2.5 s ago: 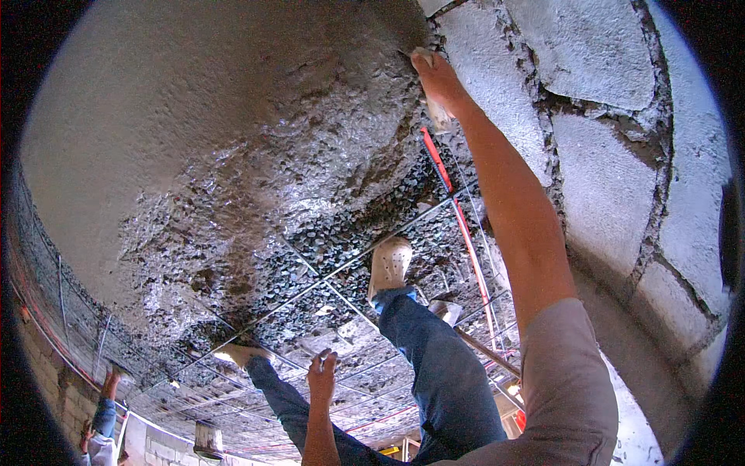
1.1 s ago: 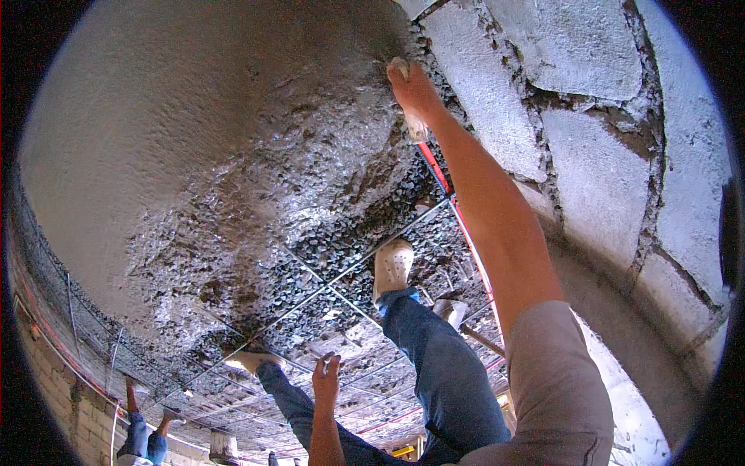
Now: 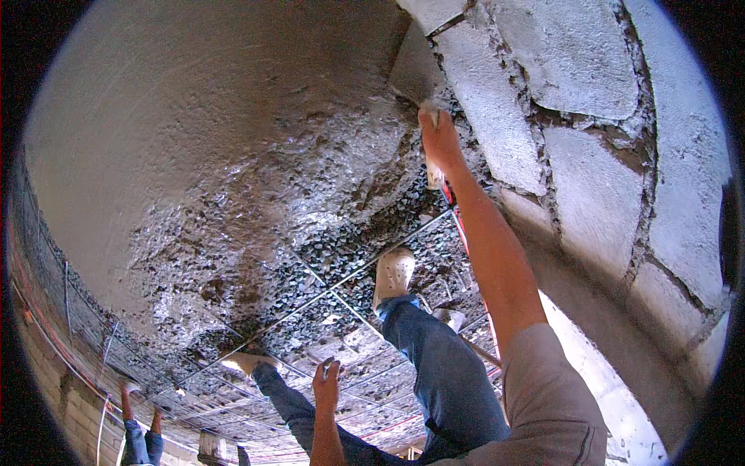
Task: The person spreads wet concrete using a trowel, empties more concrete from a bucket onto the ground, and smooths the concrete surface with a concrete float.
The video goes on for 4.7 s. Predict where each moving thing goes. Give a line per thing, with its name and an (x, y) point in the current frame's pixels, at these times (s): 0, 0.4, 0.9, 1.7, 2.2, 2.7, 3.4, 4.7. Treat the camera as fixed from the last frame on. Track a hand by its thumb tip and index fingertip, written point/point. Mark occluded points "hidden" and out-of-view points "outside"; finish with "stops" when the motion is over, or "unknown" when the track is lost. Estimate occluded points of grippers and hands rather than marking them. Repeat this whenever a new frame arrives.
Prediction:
pointed trowel with wooden handle: (426, 103) (394, 37) (435, 103) (421, 81) (426, 104) (407, 47) (389, 58) (409, 168)
left hand: (336, 362)/(335, 358) (344, 357)/(344, 352) (337, 367)/(336, 362) (336, 366)/(335, 360) (339, 369)/(339, 364) (344, 365)/(343, 362) (328, 379)/(327, 375) (341, 385)/(341, 379)
right hand: (421, 109)/(433, 112) (383, 38)/(399, 29) (426, 106)/(436, 103) (408, 84)/(413, 77) (418, 113)/(431, 117) (376, 59)/(394, 40) (378, 61)/(393, 66) (416, 203)/(431, 193)

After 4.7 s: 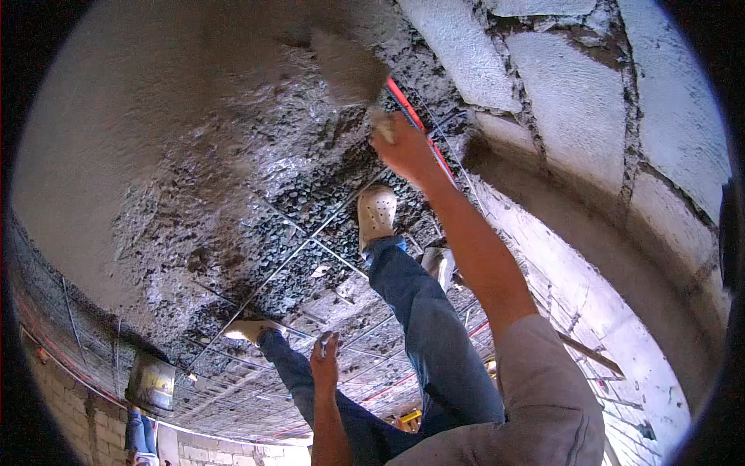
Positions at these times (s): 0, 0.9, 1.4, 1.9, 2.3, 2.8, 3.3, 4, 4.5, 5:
pointed trowel with wooden handle: (367, 99) (472, 119) (454, 140) (413, 127) (395, 143) (325, 53) (236, 156) (203, 279) (304, 229) (521, 178)
left hand: (333, 338)/(333, 333) (271, 319)/(271, 310) (270, 309)/(271, 301) (275, 309)/(274, 300) (280, 305)/(282, 297) (286, 305)/(283, 298) (277, 314)/(275, 302) (261, 332)/(262, 317) (273, 326)/(272, 318) (314, 328)/(304, 317)
right hand: (379, 132)/(394, 121) (470, 150)/(487, 127) (449, 174)/(461, 160) (412, 134)/(408, 142) (395, 165)/(401, 158) (322, 57)/(335, 63) (222, 159)/(233, 140) (228, 294)/(220, 282) (334, 266)/(342, 238) (532, 196)/(530, 180)

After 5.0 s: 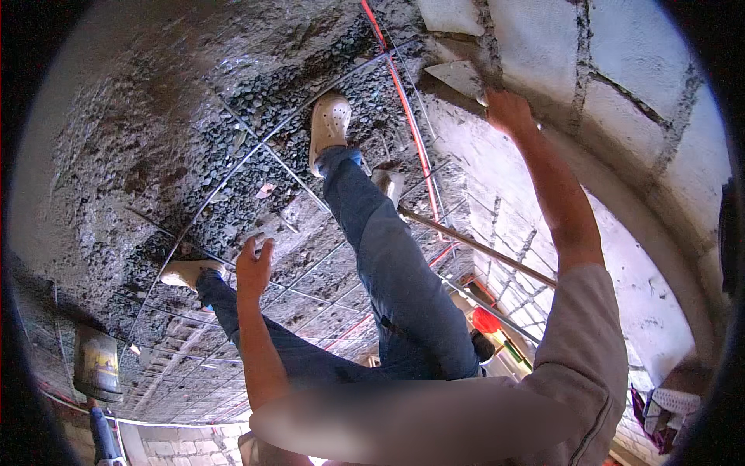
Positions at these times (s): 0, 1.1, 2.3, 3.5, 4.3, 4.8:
pointed trowel with wooden handle: (477, 91) hidden hidden hidden (446, 76) (446, 76)
concrete bucket with yellow label: (97, 363) (97, 363) (96, 364) (128, 338) (260, 175) (266, 172)
left hand: (263, 243)/(249, 236) (189, 303)/(190, 284) (133, 350)/(140, 330) (195, 312)/(185, 293) (262, 244)/(281, 236) (246, 257)/(263, 250)
right hand: (487, 106)/(485, 94) (191, 173)/(176, 147) (94, 364)/(94, 354) (128, 412)/(119, 389) (264, 241)/(278, 221) (250, 221)/(265, 187)

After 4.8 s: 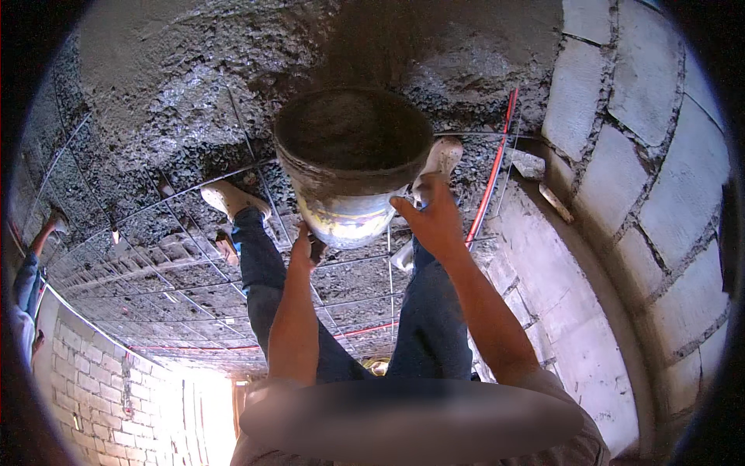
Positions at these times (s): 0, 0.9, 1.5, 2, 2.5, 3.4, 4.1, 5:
concrete bucket with yellow label: (352, 163) (326, 126) (282, 113) (61, 313) (93, 341) (58, 311) (73, 280) (95, 287)
left hand: (292, 224)/(310, 227) (291, 218)/(311, 228) (254, 213)/(274, 186) (128, 242)/(101, 194) (157, 304)/(119, 248) (79, 343)/(85, 308) (282, 314)/(292, 312) (221, 253)/(222, 243)
right hand: (384, 197)/(401, 179) (295, 65)/(303, 18) outside unknown

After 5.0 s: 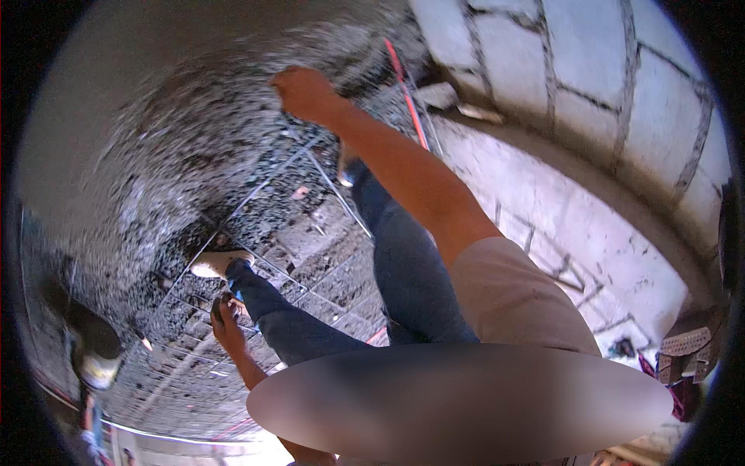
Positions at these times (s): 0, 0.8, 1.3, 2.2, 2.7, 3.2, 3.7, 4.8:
rectangular concrete float: hidden (407, 201) (418, 228) (171, 150) (162, 127) (197, 219) (159, 238) (128, 152)
left hand: (220, 305)/(220, 298) (293, 235)/(281, 236) (306, 220)/(294, 228) (252, 230)/(247, 228) (239, 227)/(237, 225) (200, 254)/(201, 250) (163, 301)/(166, 292) (167, 276)/(171, 270)
right hand: (274, 96)/(284, 91) (397, 223)/(402, 216) (416, 252)/(419, 253) (194, 146)/(199, 132) (184, 114)/(185, 102) (272, 168)/(272, 178) (195, 189)/(190, 201) (142, 145)/(150, 131)

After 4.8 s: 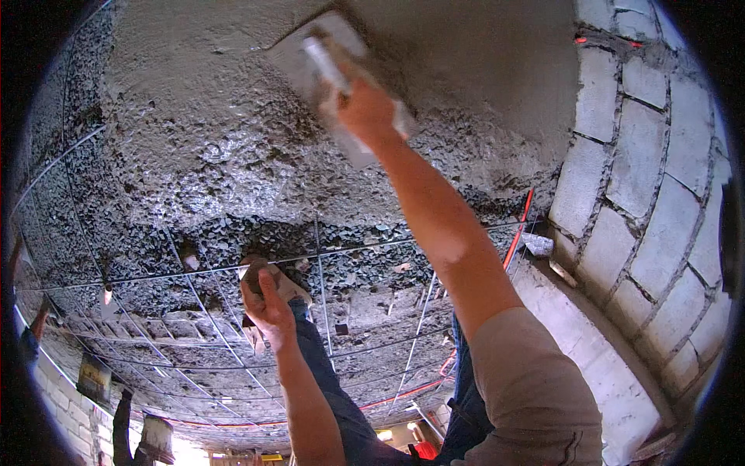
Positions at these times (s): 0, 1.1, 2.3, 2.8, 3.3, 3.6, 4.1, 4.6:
rectangular concrete float: (341, 86) (307, 92) (181, 208) (358, 203) (399, 218) (390, 221) (357, 182) (232, 185)
left hand: (260, 272)/(263, 266) (277, 266)/(275, 264) (213, 293)/(220, 286) (229, 248)/(201, 253) (218, 243)/(196, 249) (253, 242)/(221, 241) (337, 307)/(315, 294) (303, 292)/(287, 284)
right hand: (337, 95)/(353, 91) (307, 88)/(326, 85) (180, 217)/(191, 202) (363, 217)/(377, 202) (404, 230)/(418, 223) (397, 234)/(409, 224) (368, 199)/(381, 185) (243, 197)/(257, 179)

